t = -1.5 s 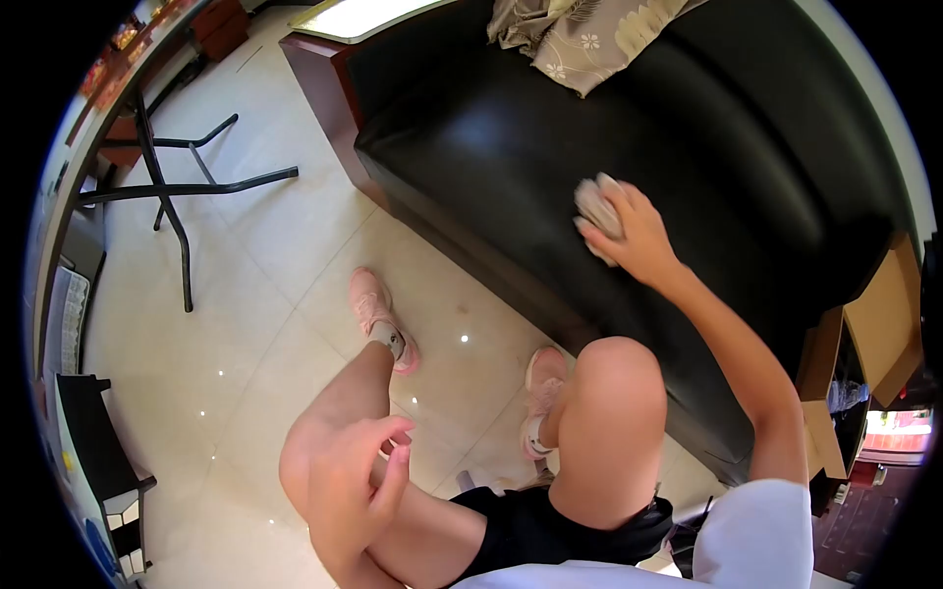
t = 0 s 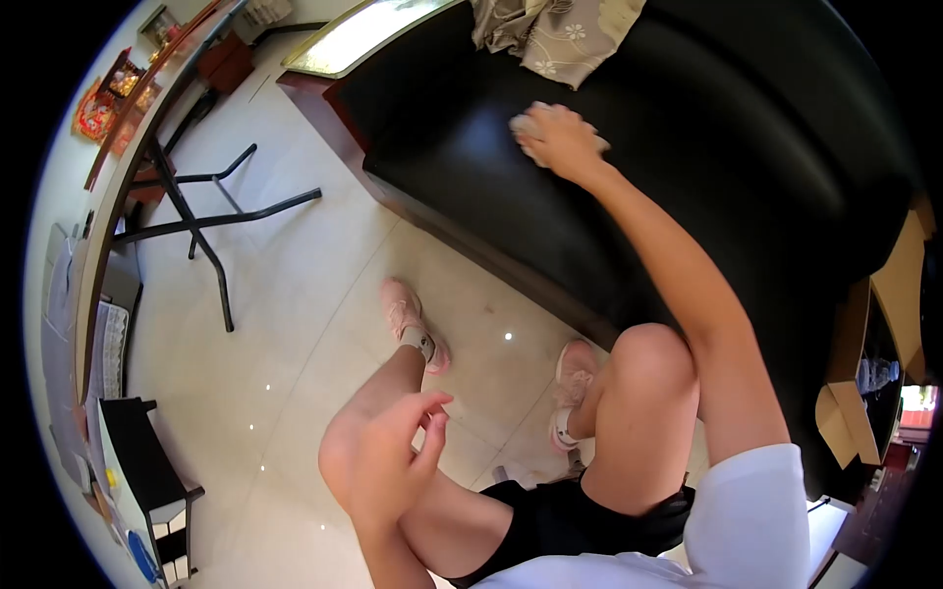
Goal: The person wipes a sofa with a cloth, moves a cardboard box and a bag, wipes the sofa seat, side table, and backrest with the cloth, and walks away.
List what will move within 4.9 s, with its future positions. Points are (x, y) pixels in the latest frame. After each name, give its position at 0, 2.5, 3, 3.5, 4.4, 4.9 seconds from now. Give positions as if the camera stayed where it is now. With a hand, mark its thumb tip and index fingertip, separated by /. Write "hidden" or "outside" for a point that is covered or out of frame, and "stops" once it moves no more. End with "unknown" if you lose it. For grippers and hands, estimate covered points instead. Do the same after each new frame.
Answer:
beige wiping cloth: (533, 133) (717, 144) hidden hidden hidden (410, 133)
left hand: (442, 420)/(448, 406) (522, 377)/(532, 364) unknown
right hand: (523, 141)/(532, 119) (707, 144)/(716, 142) unknown

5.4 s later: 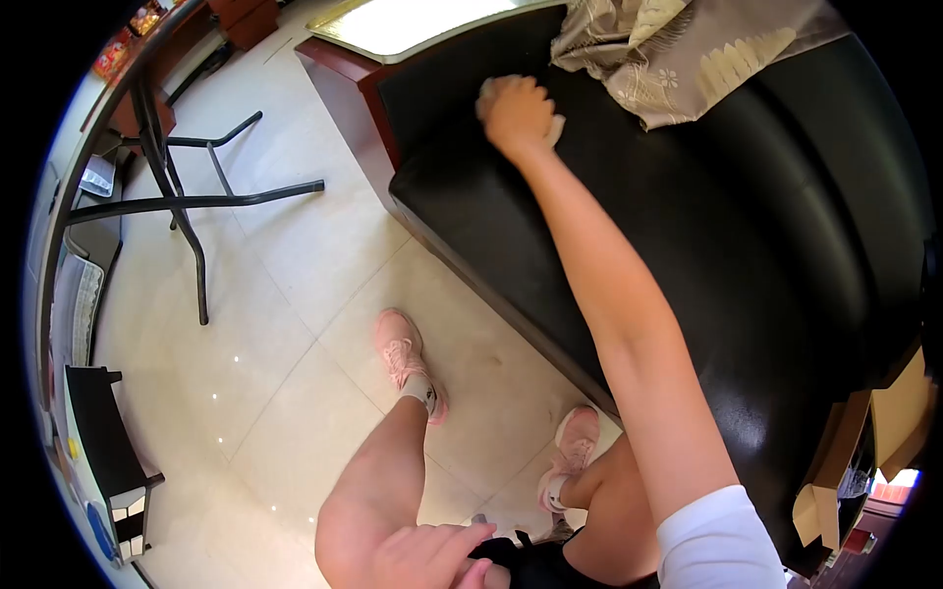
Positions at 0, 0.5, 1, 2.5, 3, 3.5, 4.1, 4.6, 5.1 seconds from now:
beige wiping cloth: (508, 103) (395, 287) (432, 131) (470, 60) (435, 71) (540, 53) (402, 244) (738, 438) (732, 510)
left hand: (484, 566)/(488, 528) (515, 567)/(519, 546) (453, 542)/(470, 514) (553, 454)/(577, 397) (615, 471)/(643, 404) (532, 475)/(540, 419) (423, 454)/(435, 417) (336, 449)/(330, 421) (621, 206)/(631, 187)
right hand: (487, 99)/(500, 89) (368, 296)/(376, 281) (477, 78)/(485, 96) (453, 64)/(513, 49) (401, 100)/(461, 62) (525, 46)/(569, 45) (378, 222)/(379, 202) (745, 417)/(717, 425) (728, 481)/(734, 493)

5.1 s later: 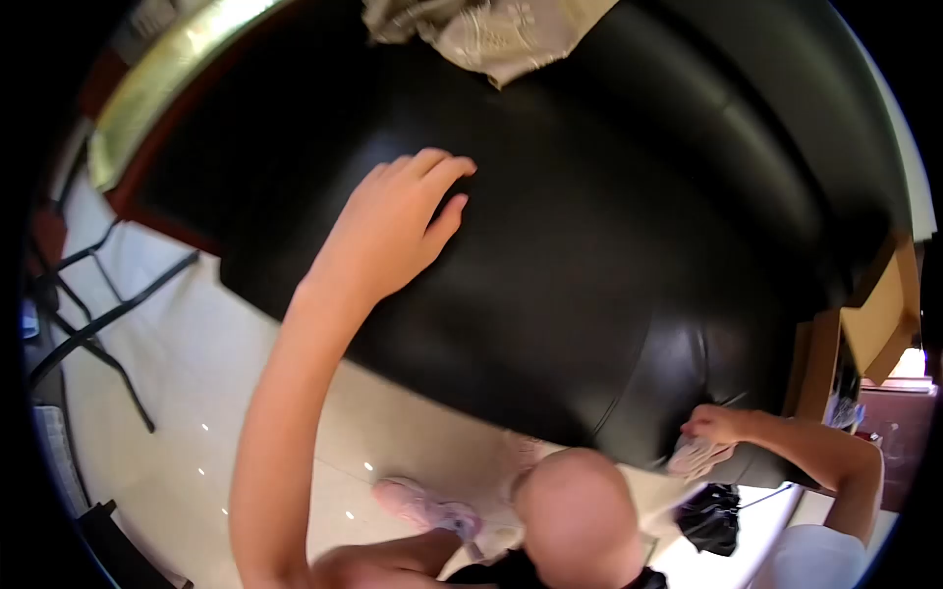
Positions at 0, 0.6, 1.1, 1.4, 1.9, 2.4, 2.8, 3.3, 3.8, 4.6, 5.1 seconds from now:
beige wiping cloth: (697, 456) (679, 474) (680, 480) (636, 434) outside outside (556, 58) (464, 42) (601, 106) (598, 80) (656, 196)
gold rectangular tray: (165, 77) (165, 77) (165, 77) (165, 77) (168, 56) (187, 9) stops
left hand: (458, 193)/(467, 163) outside unknown
right hand: (685, 430)/(695, 437) (676, 446)/(674, 455) (686, 447)/(693, 470) (681, 375)/(640, 427) outside outside (598, 28)/(598, 75) (459, 21)/(477, 31) (574, 61)/(583, 72) (581, 74)/(610, 84) (629, 190)/(650, 210)

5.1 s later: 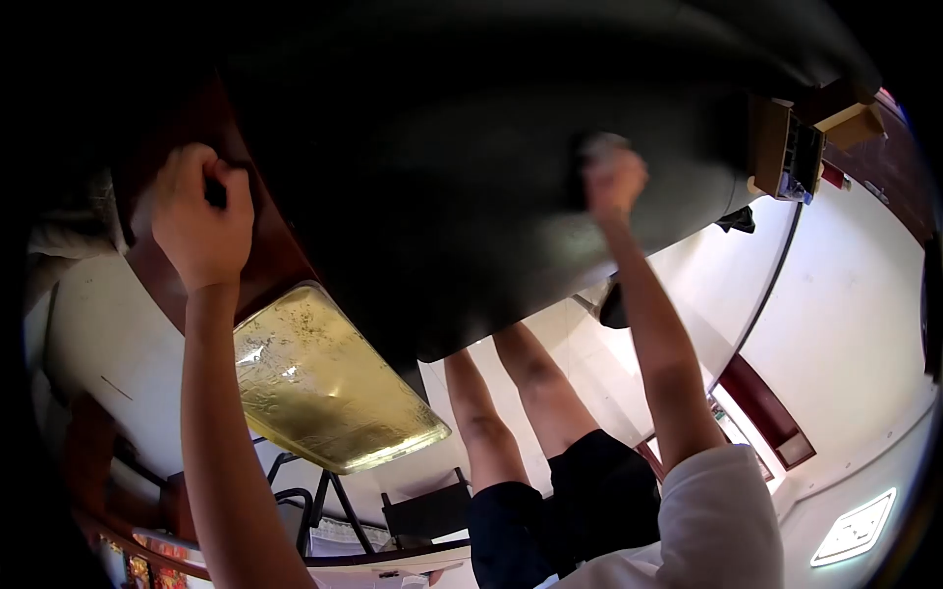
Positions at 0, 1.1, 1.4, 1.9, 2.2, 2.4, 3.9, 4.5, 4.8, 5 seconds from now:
beige wiping cloth: (603, 150) (291, 157) (323, 221) (328, 223) (304, 185) (359, 286) (362, 261) (359, 200) (377, 205) (397, 217)
right hand: (586, 160)/(601, 159) (296, 140)/(296, 137) (310, 209)/(313, 198) (313, 200)/(314, 221) (305, 194)/(310, 201) (362, 297)/(359, 293) (351, 267)/(360, 279) (339, 216)/(333, 196) (331, 226)/(324, 211) (332, 225)/(335, 203)

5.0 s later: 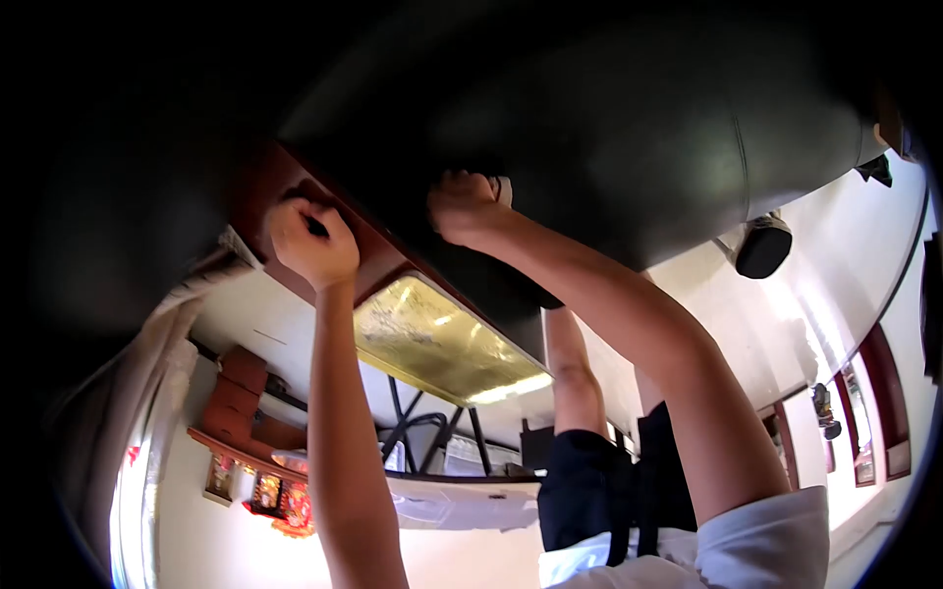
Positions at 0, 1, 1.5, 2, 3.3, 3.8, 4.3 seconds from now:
beige wiping cloth: (495, 190) (282, 197) (256, 238) (291, 179) (783, 323) (813, 83) (817, 94)
left hand: (313, 204)/(312, 206) (313, 224)/(301, 217) (462, 431)/(458, 430) (460, 442)/(456, 442) (658, 226)/(663, 192) (669, 182)/(665, 129) (664, 191)/(665, 135)
right hand: (435, 208)/(436, 186) (284, 227)/(269, 180) (274, 250)/(243, 244) (316, 187)/(287, 179) (804, 310)/(793, 294) (820, 75)/(829, 71) (812, 99)/(817, 85)

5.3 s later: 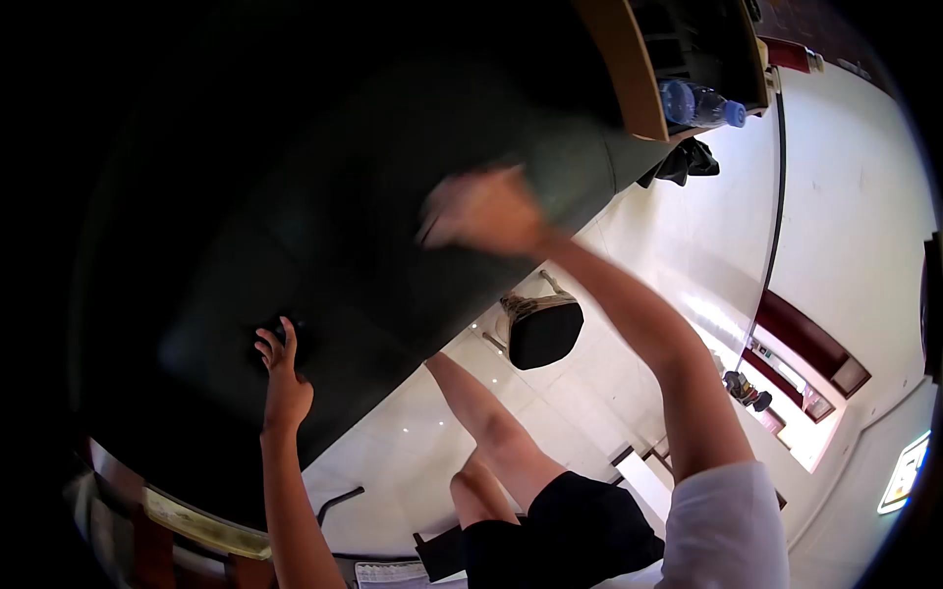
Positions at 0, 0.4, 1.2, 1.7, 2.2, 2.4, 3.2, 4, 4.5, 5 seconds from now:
beige wiping cloth: (451, 209) (351, 314) (467, 465) outside hidden hidden hidden hidden hidden hidden
right hand: (457, 215)/(452, 201) (369, 306)/(359, 295) (466, 471)/(465, 438) outside unknown

